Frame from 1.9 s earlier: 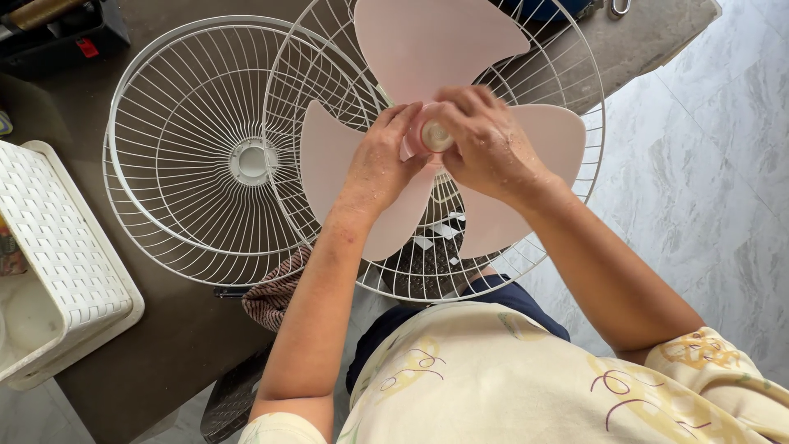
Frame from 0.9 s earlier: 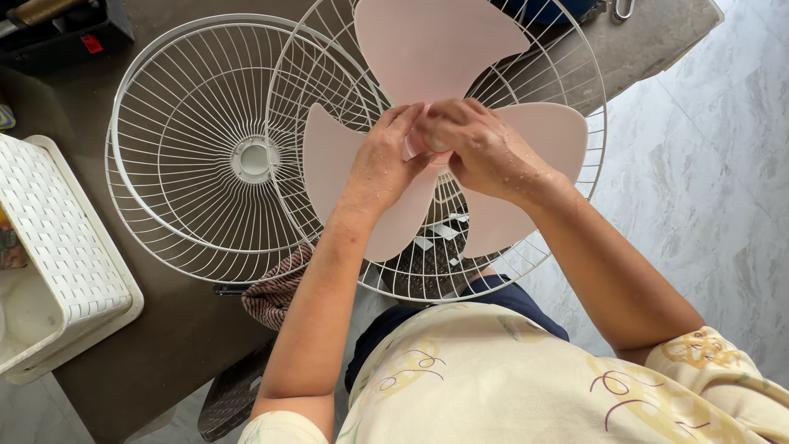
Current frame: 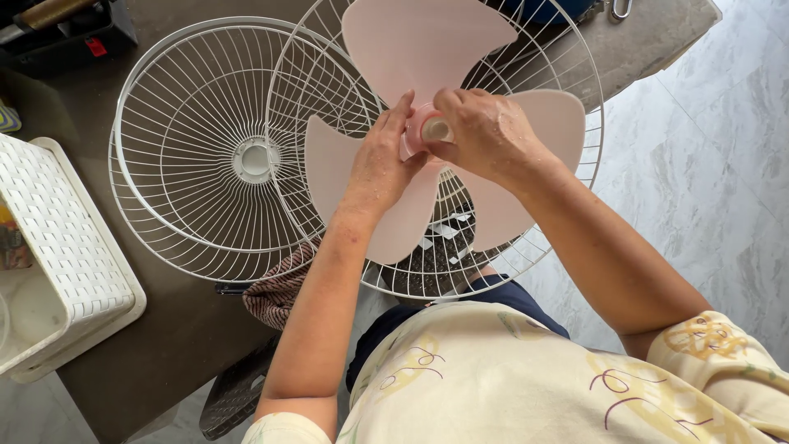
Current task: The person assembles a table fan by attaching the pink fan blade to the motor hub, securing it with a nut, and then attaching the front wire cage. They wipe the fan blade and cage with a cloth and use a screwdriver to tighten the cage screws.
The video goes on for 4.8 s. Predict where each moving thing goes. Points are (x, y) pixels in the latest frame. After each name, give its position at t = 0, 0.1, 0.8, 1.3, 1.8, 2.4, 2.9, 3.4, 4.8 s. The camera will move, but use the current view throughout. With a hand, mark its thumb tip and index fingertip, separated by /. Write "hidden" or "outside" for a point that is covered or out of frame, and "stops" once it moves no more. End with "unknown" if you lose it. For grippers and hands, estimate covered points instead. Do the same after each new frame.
pink three-blade fan propeller: (433, 128) (432, 127) (431, 177) (431, 177) (431, 177) (431, 177) (431, 177) (434, 126) (435, 122)
brown striped cloth: (274, 292) (274, 292) (313, 290) (329, 350) (529, 303) (504, 230) (542, 214) (488, 186) (476, 196)
left hand: (431, 158)/(410, 89) (429, 158)/(411, 89) (311, 311)/(292, 293) (340, 333)/(334, 338) (487, 304)/(470, 266) (386, 211)/(428, 206) (447, 220)/(440, 199) (457, 231)/(457, 212) (462, 235)/(462, 213)
right hand: (435, 143)/(448, 124) (428, 139)/(447, 125) (381, 290)/(384, 281) (381, 350)/(358, 329) (523, 272)/(524, 278) (443, 216)/(430, 194) (544, 158)/(531, 130) (468, 130)/(451, 122) (463, 152)/(447, 135)

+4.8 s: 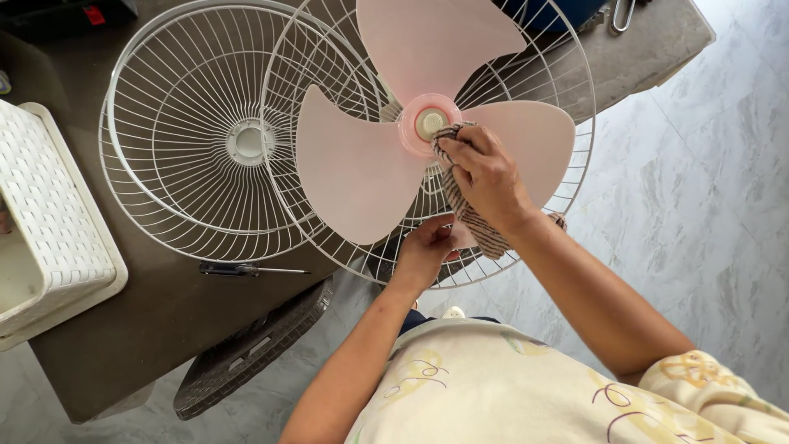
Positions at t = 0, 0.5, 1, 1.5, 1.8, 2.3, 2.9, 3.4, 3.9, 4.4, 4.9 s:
pink three-blade fan propeller: (430, 126) (431, 123) (437, 121) (432, 123) (428, 124) (425, 121) (394, 132) stops
brown striped cloth: (469, 203) (469, 204) (520, 210) (476, 225) (468, 221) (463, 215) (485, 231) (376, 354) (420, 301) (296, 337) (264, 333)
left hand: (453, 240)/(454, 218) (452, 238)/(455, 220) (458, 238)/(462, 225) (455, 236)/(458, 220) (450, 236)/(454, 219) (448, 232)/(452, 213) (405, 257)/(410, 235) (381, 325)/(388, 304) (427, 326)/(416, 296) (265, 303)/(265, 309) (231, 226)/(205, 231)
right hand: (458, 157)/(443, 139) (463, 158)/(447, 139) (426, 171)/(406, 151) (458, 169)/(447, 158) (463, 170)/(451, 151) (450, 159)/(440, 152) (432, 207)/(423, 204) (389, 310)/(382, 293) (420, 300)/(421, 304) (326, 318)/(319, 310) (309, 322)/(301, 319)

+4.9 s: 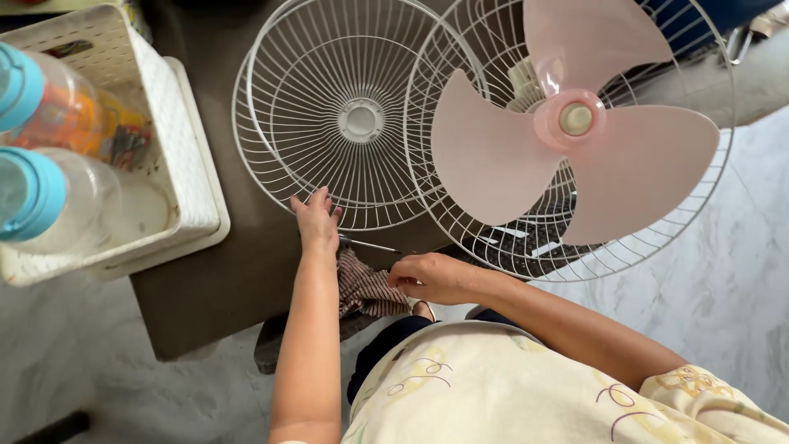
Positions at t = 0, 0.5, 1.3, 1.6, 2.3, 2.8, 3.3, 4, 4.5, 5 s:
pink three-blade fan propeller: (571, 121) (571, 121) (560, 83) (550, 123) stops
cream fan blade nut: (576, 118) (560, 86) hidden hidden (530, 133) stops
brown striped cloth: (367, 287) (342, 281) stops
white wire front fan cage with logo cap: (360, 121) (360, 121) (360, 121) (360, 121) (360, 121) (343, 114) (299, 89) (390, 1) outside outside
thin white plastic cage ring: (367, 96) (367, 96) (367, 96) (367, 96) (366, 83) (324, 79) (224, 51) (32, 32) (182, 70) (285, 115)
left hand: (322, 190)/(292, 192) (453, 168)/(448, 132) (483, 188)/(503, 168) (473, 191)/(475, 162) (323, 156)/(300, 133) (264, 112)/(257, 91) (195, 129)/(156, 102) outside (187, 139)/(161, 138) (286, 198)/(262, 195)
right hand: (401, 289)/(392, 284) (560, 97)/(578, 84) (540, 100)/(553, 93) (526, 109)/(533, 82) (398, 241)/(371, 216) (369, 214)/(359, 209) (333, 184)/(322, 180) (470, 112)/(463, 111) (691, 32)/(696, 44) outside

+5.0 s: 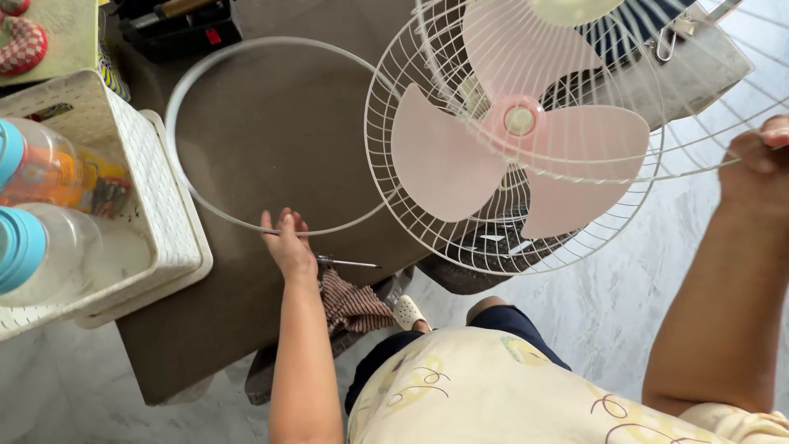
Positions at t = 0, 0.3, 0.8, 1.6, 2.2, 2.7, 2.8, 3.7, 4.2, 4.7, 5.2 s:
brown striped cloth: (353, 303) (341, 295) (246, 325) (356, 265) (331, 295) (348, 261) (339, 262) (312, 281) (310, 304) (233, 342) (261, 375)
white wire front fan cage with logo cap: (577, 19) (539, 40) (399, 198) (405, 215) (394, 218) (395, 219) (392, 221) (388, 222) (389, 222) (383, 219) (383, 217)
thin white plastic cage ring: (290, 136) (319, 142) stops
left hand: (288, 218)/(264, 217) (339, 310)/(321, 298) (185, 339)/(191, 310) (409, 235)/(402, 210) (371, 264)/(376, 255) (396, 234)/(384, 207) (382, 239)/(370, 216) (330, 252)/(318, 242) (344, 238)/(338, 218) (242, 350)/(240, 315) (270, 349)/(236, 352)
right hand: outside (782, 126)/(749, 165) (604, 172)/(601, 206) (549, 199)/(551, 227) (547, 198)/(548, 226) (546, 197)/(547, 225) (546, 197)/(546, 225) (543, 193)/(544, 219) (542, 193)/(543, 219) (539, 189)/(541, 219) (538, 187)/(541, 217)

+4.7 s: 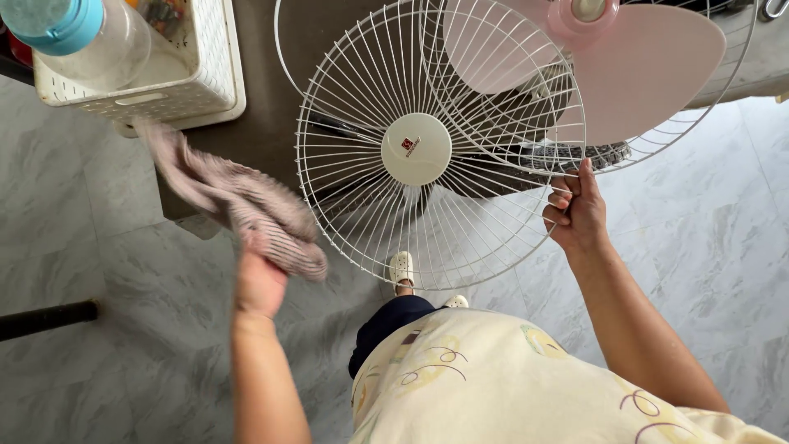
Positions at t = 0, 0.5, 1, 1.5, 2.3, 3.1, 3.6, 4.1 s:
brown striped cloth: (247, 207) (266, 246) (370, 196) (374, 198) (336, 181) (363, 197) (342, 191) (347, 218)
white wire front fan cage with logo cap: (415, 148) (415, 147) (421, 145) (424, 150) (418, 143) (416, 142) (411, 156) (410, 163)
left hand: (250, 232)/(253, 201) (277, 240)/(243, 233) (455, 167)/(467, 141) (443, 186)/(459, 168) (393, 165)/(401, 144) (438, 191)/(456, 158) (401, 162)/(386, 126) (395, 212)/(397, 186)

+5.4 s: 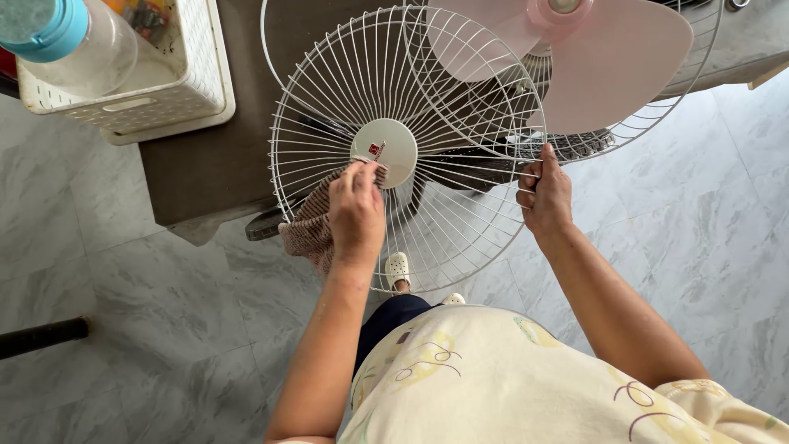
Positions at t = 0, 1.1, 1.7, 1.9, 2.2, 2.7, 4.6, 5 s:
brown striped cloth: (320, 220) (319, 237) (285, 278) (292, 226) (255, 190) stops
white wire front fan cage with logo cap: (383, 153) (387, 149) (401, 148) (461, 94) (450, 121) (437, 152) (532, 15) (531, 8)
left hand: (378, 181)/(374, 162) (370, 203)/(389, 205) (262, 242)/(270, 233) (241, 183)/(206, 179) (312, 161)/(301, 143) (295, 106)/(329, 117) (442, 155)/(414, 157) (434, 180)/(429, 168)
right hand: (551, 146)/(543, 172) (554, 142)/(547, 169) (621, 119)/(610, 152) (720, 122)/(681, 172) (695, 152)/(651, 197) (693, 136)/(661, 182) outside unknown

